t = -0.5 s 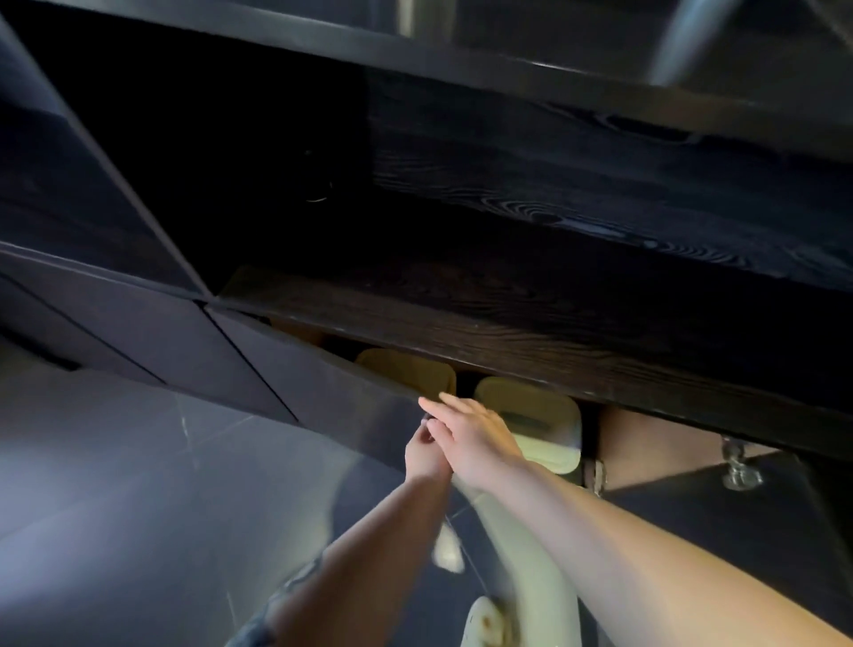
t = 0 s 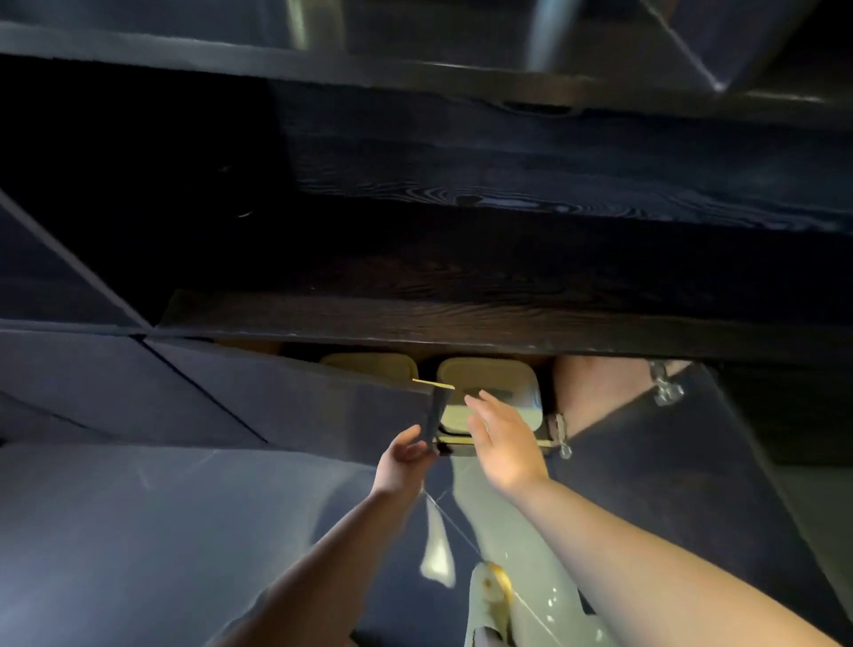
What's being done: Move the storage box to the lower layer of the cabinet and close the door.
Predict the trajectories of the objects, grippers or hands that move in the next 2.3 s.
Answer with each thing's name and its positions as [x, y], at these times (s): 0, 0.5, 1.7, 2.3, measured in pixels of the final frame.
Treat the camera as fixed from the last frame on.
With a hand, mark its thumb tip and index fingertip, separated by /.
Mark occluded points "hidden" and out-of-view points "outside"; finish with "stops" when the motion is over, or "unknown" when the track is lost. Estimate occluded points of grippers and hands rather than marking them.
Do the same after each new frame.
dark cabinet door: [693, 496] [740, 555] [614, 445] [574, 386]
left hand: [435, 456]/[426, 432] [648, 572]/[647, 531] [499, 501]/[490, 513] [458, 388]/[445, 406]
right hand: [470, 412]/[465, 395] [795, 595]/[819, 556] [513, 543]/[503, 500] [469, 421]/[468, 367]

